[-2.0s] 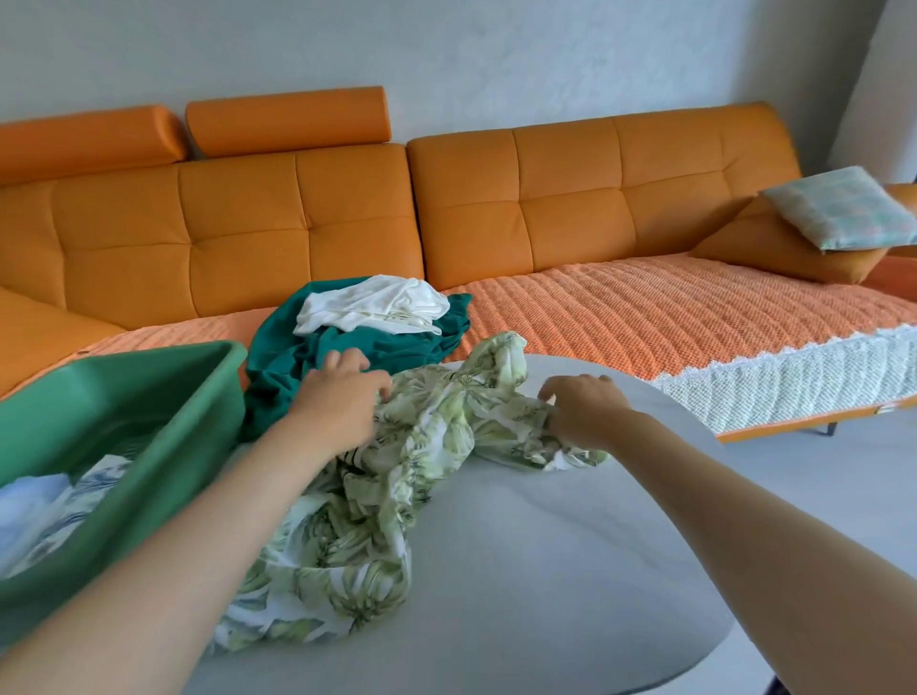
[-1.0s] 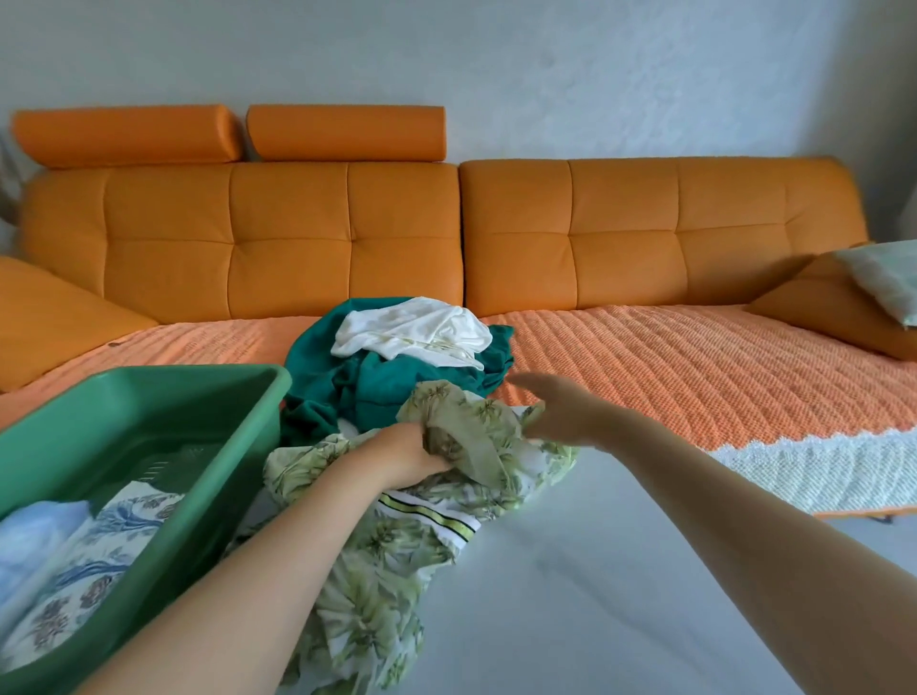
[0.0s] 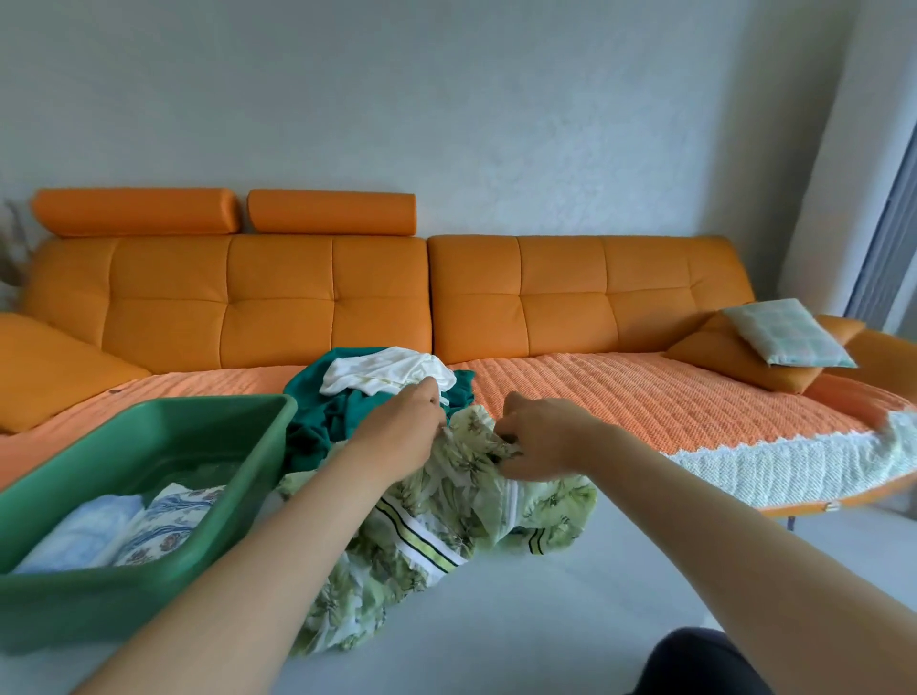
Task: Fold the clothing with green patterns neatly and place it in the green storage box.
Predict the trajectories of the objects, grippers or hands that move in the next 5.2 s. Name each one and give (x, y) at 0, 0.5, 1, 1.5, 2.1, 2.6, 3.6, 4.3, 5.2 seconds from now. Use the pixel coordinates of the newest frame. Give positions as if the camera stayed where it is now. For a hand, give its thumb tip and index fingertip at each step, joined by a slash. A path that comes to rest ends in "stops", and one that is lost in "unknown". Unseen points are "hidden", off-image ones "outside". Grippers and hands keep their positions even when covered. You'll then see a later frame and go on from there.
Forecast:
green leaf-print jacket: (437, 516) (454, 574) (463, 549) (434, 482) (419, 480) (417, 474) (422, 462) (422, 487) (448, 548)
left hand: (425, 423)/(432, 431) (429, 451)/(448, 459) (409, 413)/(416, 422) (429, 418)/(424, 363) (410, 465)/(424, 453) (394, 542)/(391, 506) (341, 455)/(341, 444) (353, 524)/(377, 490) (424, 555)/(431, 556)
right hand: (496, 455)/(511, 451) (493, 456)/(504, 462) (503, 416)/(494, 414) (465, 412)/(458, 369) (444, 509)/(415, 480) (472, 513)/(455, 528) (426, 472)/(418, 466) (433, 479)/(439, 472) (461, 528)/(481, 545)

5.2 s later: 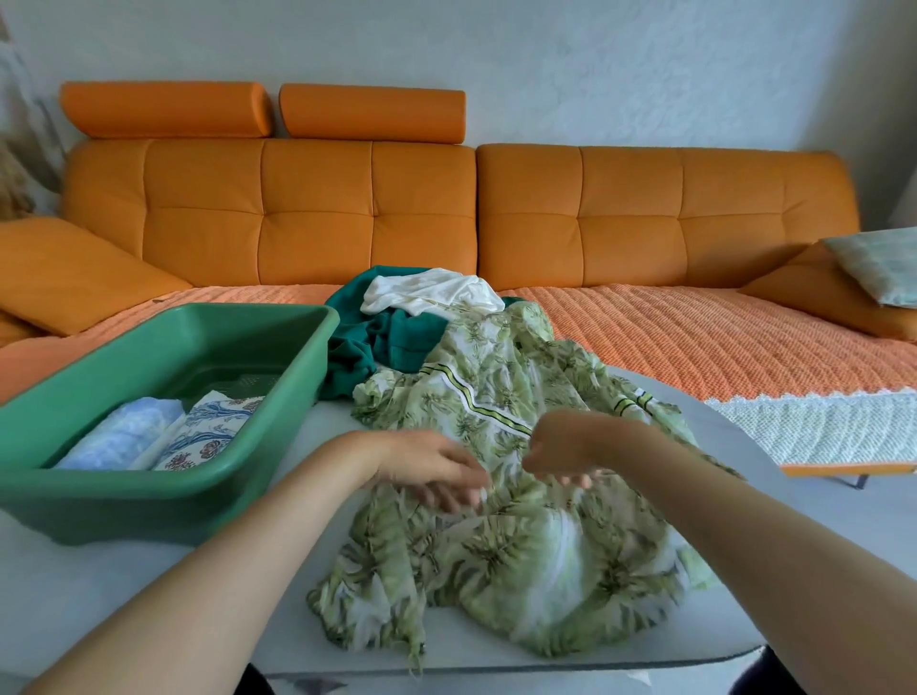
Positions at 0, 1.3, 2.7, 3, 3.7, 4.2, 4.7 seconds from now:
green leaf-print jacket: (509, 480) (501, 475) (510, 462) (511, 456) (512, 457) (515, 479) (499, 451)
left hand: (485, 485)/(490, 486) (434, 361)/(468, 339) (576, 415)/(559, 372) (554, 394)/(544, 370) (564, 406)/(565, 367) (634, 546)/(591, 512) (495, 476)/(489, 439)
right hand: (523, 459)/(544, 479) (473, 397)/(474, 359) (604, 355)/(618, 360) (623, 371)/(608, 336) (593, 399)/(587, 378) (625, 442)/(635, 449) (572, 456)/(542, 404)

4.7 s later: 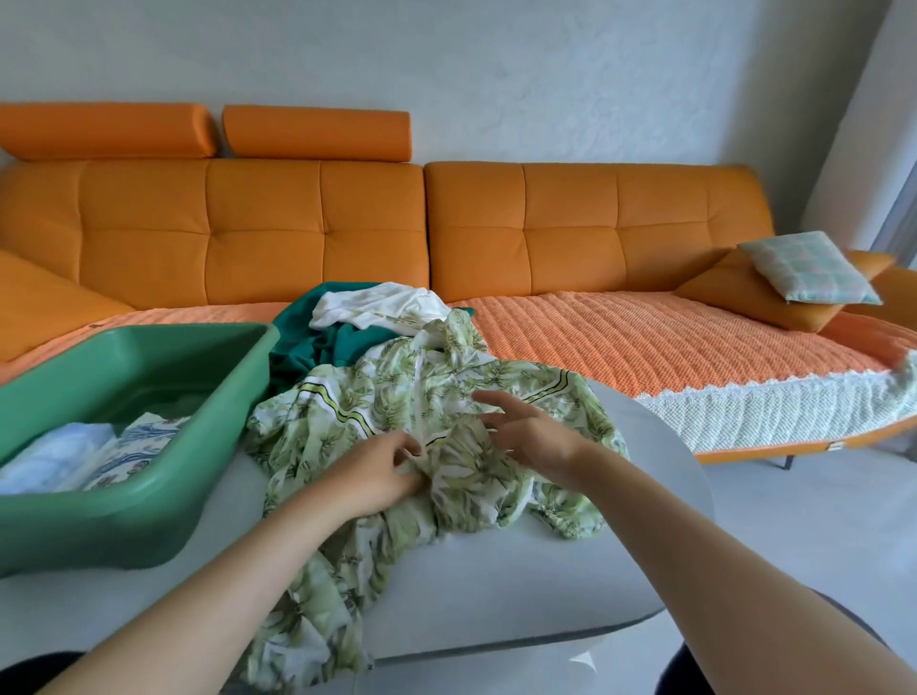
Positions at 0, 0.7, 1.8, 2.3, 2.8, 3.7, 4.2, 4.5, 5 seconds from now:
green leaf-print jacket: (430, 451) (424, 439) (438, 511) (434, 521) (446, 477) (443, 442) (443, 447) (445, 473) (444, 466)
left hand: (427, 476)/(423, 441) (400, 486)/(415, 432) (406, 598)/(396, 488) (403, 457)/(400, 431) (431, 393)/(421, 393) (414, 330)/(423, 315) (422, 318)/(425, 325) (418, 400)/(447, 378) (421, 352)/(439, 344)
right hand: (493, 450)/(470, 405) (457, 512)/(456, 478) (484, 566)/(461, 482) (415, 453)/(425, 422) (452, 406)/(470, 390) (455, 320)/(449, 325) (473, 363)/(466, 371) (467, 406)/(453, 416) (447, 362)/(477, 362)

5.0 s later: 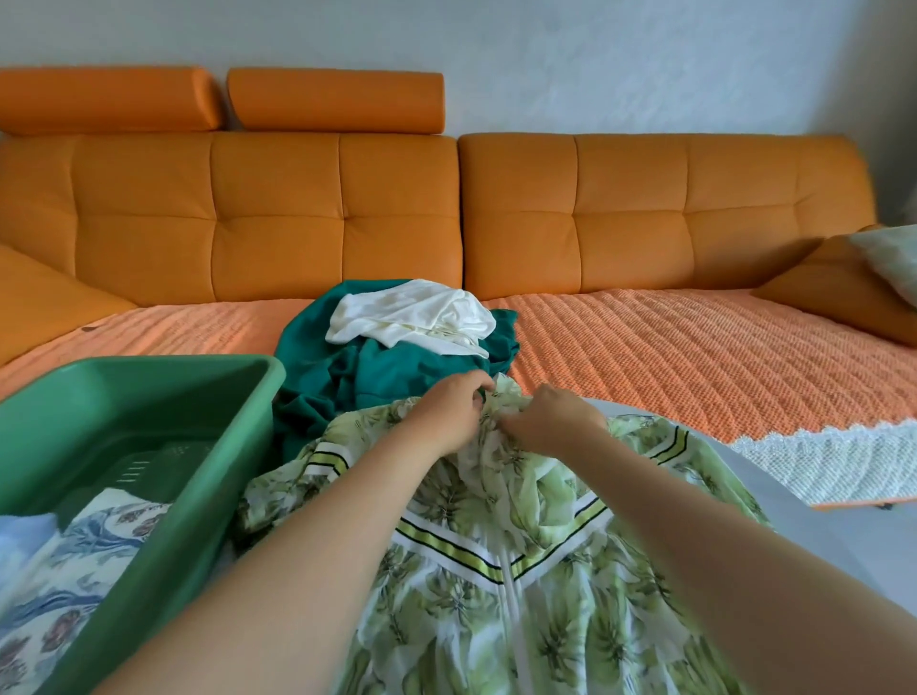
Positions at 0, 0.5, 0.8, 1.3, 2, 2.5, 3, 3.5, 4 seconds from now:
green leaf-print jacket: (502, 559) (502, 510) (496, 515) (501, 546) (516, 652) (514, 633) (519, 643) (515, 623) (507, 584)
left hand: (470, 397)/(494, 385) (485, 383)/(504, 389) (481, 378)/(485, 364) (465, 362)/(462, 369) (462, 619)/(449, 626) (391, 511)/(419, 508) (443, 630)/(458, 623) (391, 508)/(415, 443) (411, 425)/(401, 386)
right hand: (505, 411)/(541, 407) (522, 357)/(520, 376) (515, 356)/(512, 377) (520, 373)/(508, 363) (524, 521)/(499, 503) (535, 542)/(537, 522) (599, 524)/(590, 506) (493, 544)/(515, 454) (571, 427)/(559, 387)

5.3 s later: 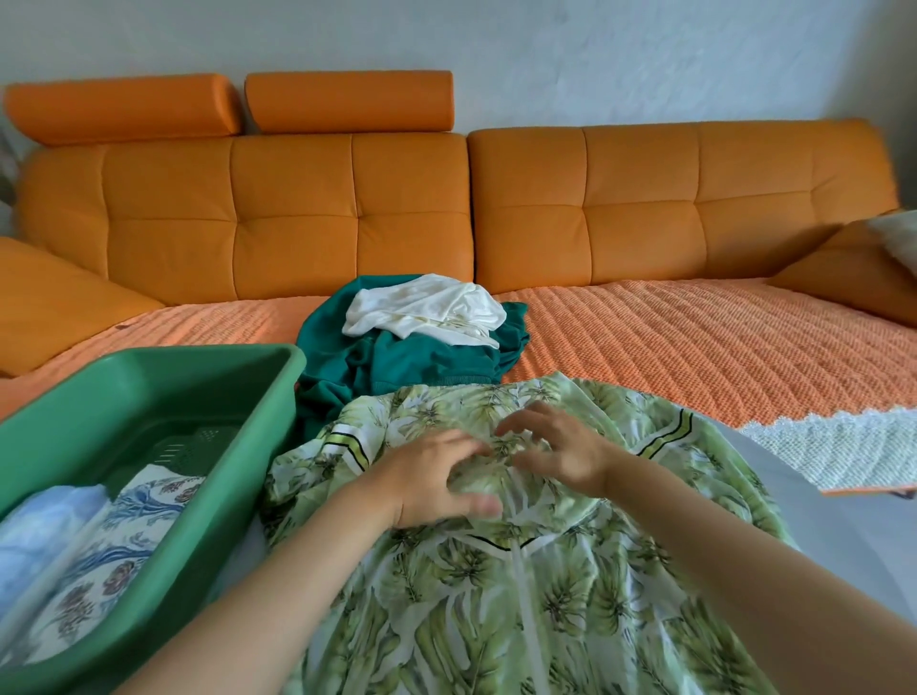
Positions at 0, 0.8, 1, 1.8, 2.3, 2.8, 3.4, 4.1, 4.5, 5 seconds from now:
green leaf-print jacket: (516, 545) (516, 544) (514, 541) (514, 536) (509, 547) (498, 548) (511, 575) (525, 565) (516, 553) (520, 548)
left hand: (505, 501)/(491, 448) (486, 431)/(478, 466) (494, 491)/(470, 416) (483, 447)/(464, 406) (314, 399)/(335, 370) (279, 433)/(289, 395) (411, 439)/(440, 402) (390, 439)/(439, 431) (381, 411)/(420, 388) (429, 411)/(422, 433)
right hand: (508, 451)/(495, 430) (530, 439)/(551, 465) (519, 456)/(521, 399) (474, 438)/(487, 404) (357, 447)/(341, 434) (330, 441)/(321, 446) (527, 392)/(518, 381) (560, 456)/(521, 403) (586, 430)/(589, 445) (528, 435)/(525, 448)

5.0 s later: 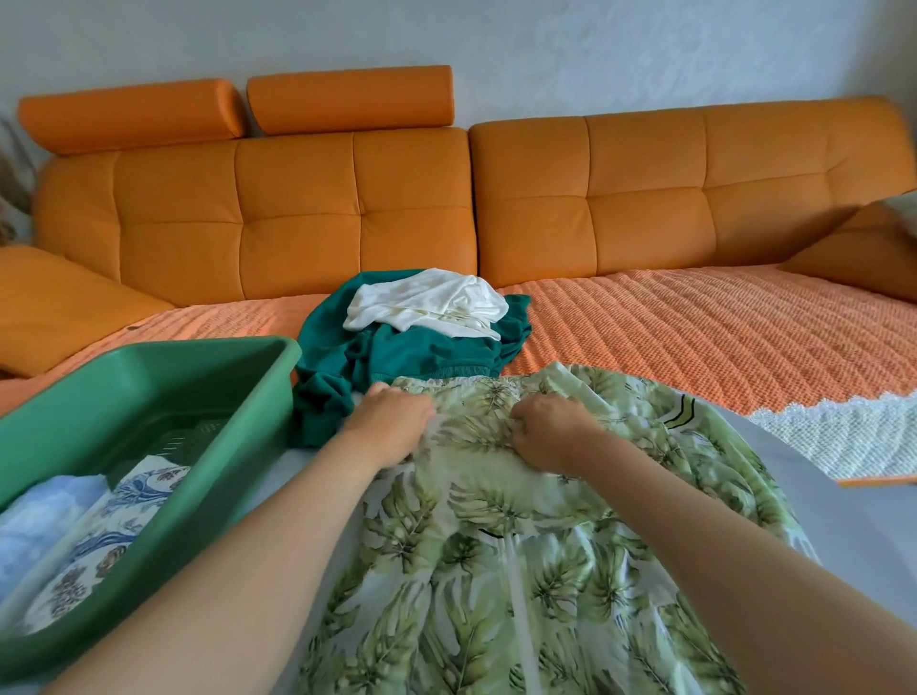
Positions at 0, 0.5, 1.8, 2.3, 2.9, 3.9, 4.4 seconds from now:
green leaf-print jacket: (516, 537) (513, 538) (530, 559) (547, 557) (554, 566) (531, 550) (522, 550)
left hand: (424, 401)/(417, 423) (452, 432)/(440, 414) (586, 507)/(566, 447) (761, 517)/(714, 472) (783, 479)/(769, 474) (440, 423)/(430, 416) (515, 479)/(504, 430)
right hand: (523, 423)/(521, 436) (515, 423)/(501, 406) (612, 491)/(605, 445) (778, 497)/(807, 523) (810, 418)/(790, 425) (598, 470)/(583, 419) (549, 461)/(562, 412)

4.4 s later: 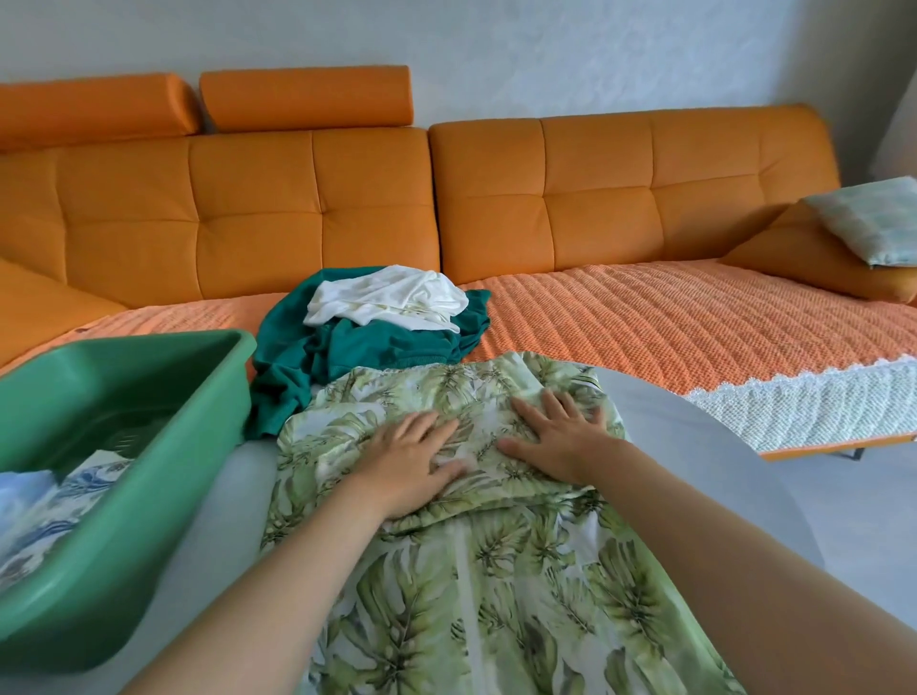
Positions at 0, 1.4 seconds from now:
green leaf-print jacket: (473, 523) (449, 526)
left hand: (465, 457)/(457, 413) (305, 441)/(294, 437)
right hand: (496, 438)/(511, 395) (357, 489)/(367, 436)

